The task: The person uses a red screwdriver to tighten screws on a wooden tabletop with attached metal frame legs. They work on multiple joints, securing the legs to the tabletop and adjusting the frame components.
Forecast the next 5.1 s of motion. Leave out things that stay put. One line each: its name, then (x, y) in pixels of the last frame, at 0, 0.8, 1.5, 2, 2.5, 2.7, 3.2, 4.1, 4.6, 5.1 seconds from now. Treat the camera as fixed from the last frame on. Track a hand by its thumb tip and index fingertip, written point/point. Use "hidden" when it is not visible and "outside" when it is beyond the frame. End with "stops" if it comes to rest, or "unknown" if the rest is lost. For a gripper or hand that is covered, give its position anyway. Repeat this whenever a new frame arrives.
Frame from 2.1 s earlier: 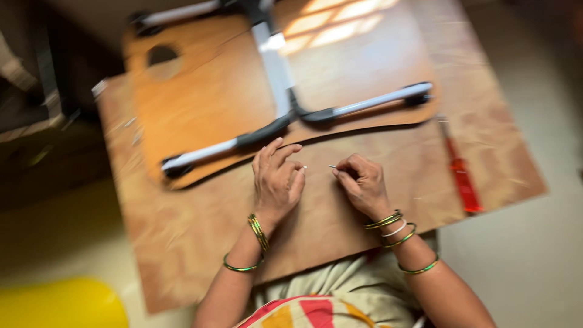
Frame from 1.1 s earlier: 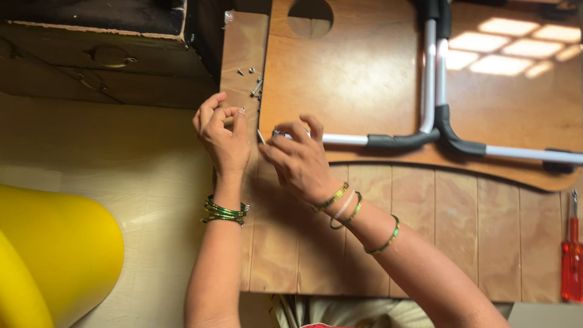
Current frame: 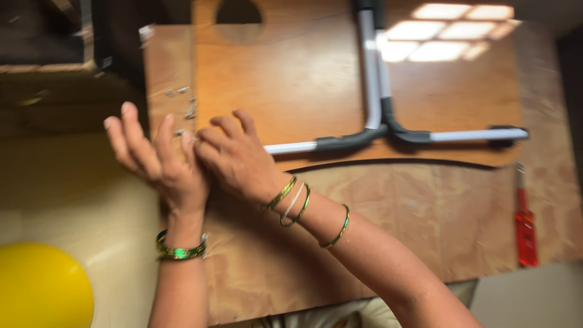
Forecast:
red screwdriver: (525, 223) (525, 223) (526, 227) (564, 214) outside outside outside outside (578, 212) (565, 210)
U-shaped metal leg frame: (383, 62) (383, 62) (383, 62) (383, 62) (383, 62) (383, 62) (383, 62) (378, 79) (419, 19) outside
left hand: (181, 136)/(172, 124) (441, 204)/(459, 183) (466, 187)/(484, 152) (476, 177)/(475, 153) (470, 177)/(474, 157) (468, 175)/(469, 158) (467, 176)/(463, 160) (442, 158)/(463, 143) (480, 145)/(471, 144) (546, 137)/(547, 125)
right hand: (209, 158)/(199, 144) (468, 217)/(481, 207) (519, 243)/(535, 228) (566, 232)/(578, 232) outside outside outside outside outside outside

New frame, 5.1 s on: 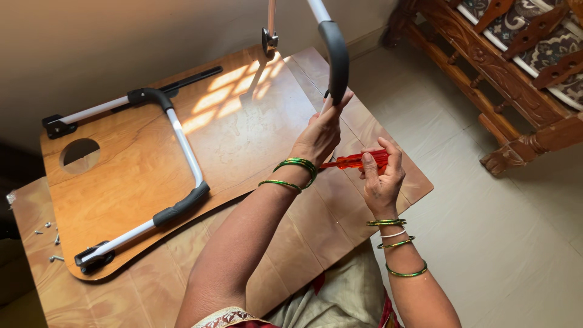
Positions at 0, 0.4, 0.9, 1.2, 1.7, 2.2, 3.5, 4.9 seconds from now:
red screwdriver: (353, 161) (353, 161) (356, 162) (357, 164) (358, 166) (365, 160) (373, 169) (367, 175)
U-shaped metal leg frame: (316, 5) (333, 5) (348, 6) (353, 9) (369, 14) (375, 24) (377, 46) (358, 77)
left hand: (313, 120)/(310, 112) (319, 122)/(315, 118) (325, 123)/(327, 107) (331, 117)/(357, 97) (337, 116)/(360, 97) (334, 118)/(339, 109) (357, 119)/(359, 113) (308, 136)/(306, 129)
right hand: (367, 153)/(377, 140) (370, 152)/(379, 140) (376, 154)/(386, 143) (381, 155)/(389, 145) (383, 158)/(390, 148) (389, 156)/(401, 145) (398, 165)/(404, 160) (395, 171)/(400, 165)

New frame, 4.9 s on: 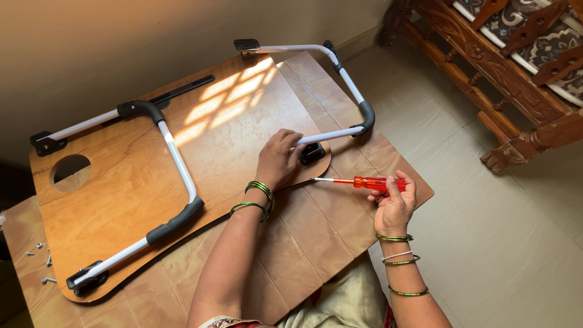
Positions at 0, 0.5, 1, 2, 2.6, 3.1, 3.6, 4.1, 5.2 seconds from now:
red screwdriver: (364, 182) (363, 181) (363, 181) (342, 145) (321, 140) (315, 140) (312, 142) stops
U-shaped metal leg frame: (351, 85) (353, 84) (346, 80) (313, 77) stops
left hand: (303, 145)/(300, 138) (303, 143)/(302, 133) (286, 148)/(283, 142) (293, 170)/(284, 154) (296, 170)/(284, 155) (297, 170)/(283, 154) (297, 171)/(276, 149) (298, 171)/(270, 141) (295, 168)/(261, 139)
right hand: (392, 177)/(397, 171) (391, 176)/(396, 170) (391, 176)/(396, 170) (350, 138)/(366, 118) (325, 134)/(338, 115) (318, 135)/(329, 115) (315, 138)/(325, 117) (313, 137)/(323, 116) (310, 137)/(318, 113)

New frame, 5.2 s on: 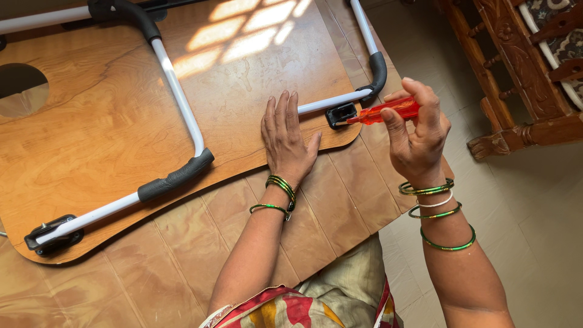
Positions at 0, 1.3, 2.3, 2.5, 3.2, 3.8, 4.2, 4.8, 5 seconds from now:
red screwdriver: (379, 113) (367, 103) (364, 108) (364, 113) (368, 115) (365, 119) (370, 114) (372, 117) (373, 120)
left hand: (319, 135)/(292, 92) (334, 148)/(325, 129) (330, 146)/(323, 129) stops
right hand: (382, 108)/(405, 80) (361, 71)/(377, 63) (363, 92)/(390, 86) (359, 98)/(376, 90) (361, 97)/(389, 88) (359, 106)/(374, 75) (377, 99)/(384, 81) (376, 88)/(393, 79) (376, 105)/(398, 73)

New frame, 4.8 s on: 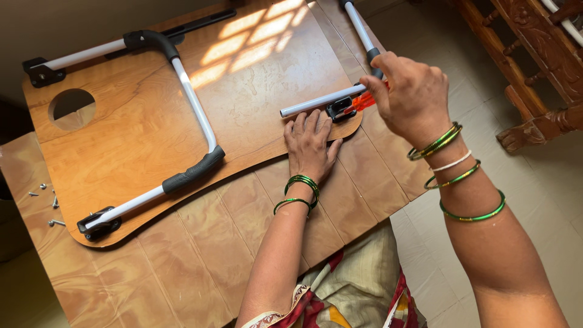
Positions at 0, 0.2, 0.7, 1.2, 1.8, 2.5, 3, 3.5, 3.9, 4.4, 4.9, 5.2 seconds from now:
red screwdriver: (362, 101) (362, 103) (368, 101) (369, 101) (368, 105) (377, 107) (374, 108) (371, 108) (375, 111) (372, 116) (372, 113) (379, 115)
right hand: (362, 75)/(376, 64) (364, 90)/(378, 58) (370, 82)/(390, 78) (373, 102)/(373, 69) (377, 99)/(378, 65) (385, 100)/(396, 67) (377, 93)/(395, 74) (375, 95)/(396, 70) (384, 109)/(389, 79) (375, 105)/(395, 87) (376, 103)/(399, 91) (392, 114)/(402, 101)

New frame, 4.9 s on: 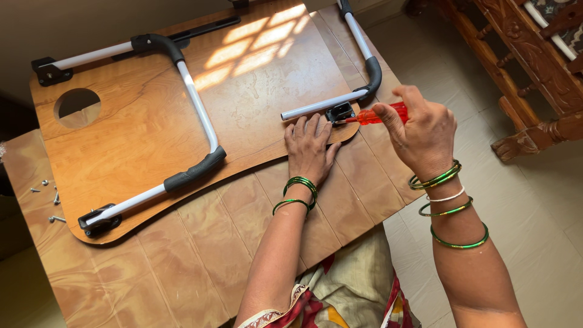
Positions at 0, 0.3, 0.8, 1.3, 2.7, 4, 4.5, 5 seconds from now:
red screwdriver: (370, 117) (376, 119) (370, 122) (372, 118) (391, 128) (394, 132) (385, 122) (385, 123)
small silver bracket screw: (334, 123) (334, 123) (335, 123) (337, 122) (349, 123) stops
right hand: (374, 107)/(396, 95) (389, 117)/(399, 105) (375, 116)/(393, 105) (377, 106)/(397, 93) (404, 123)/(418, 115) (402, 129)/(424, 113) (387, 115)/(403, 107) (392, 119)/(409, 107)

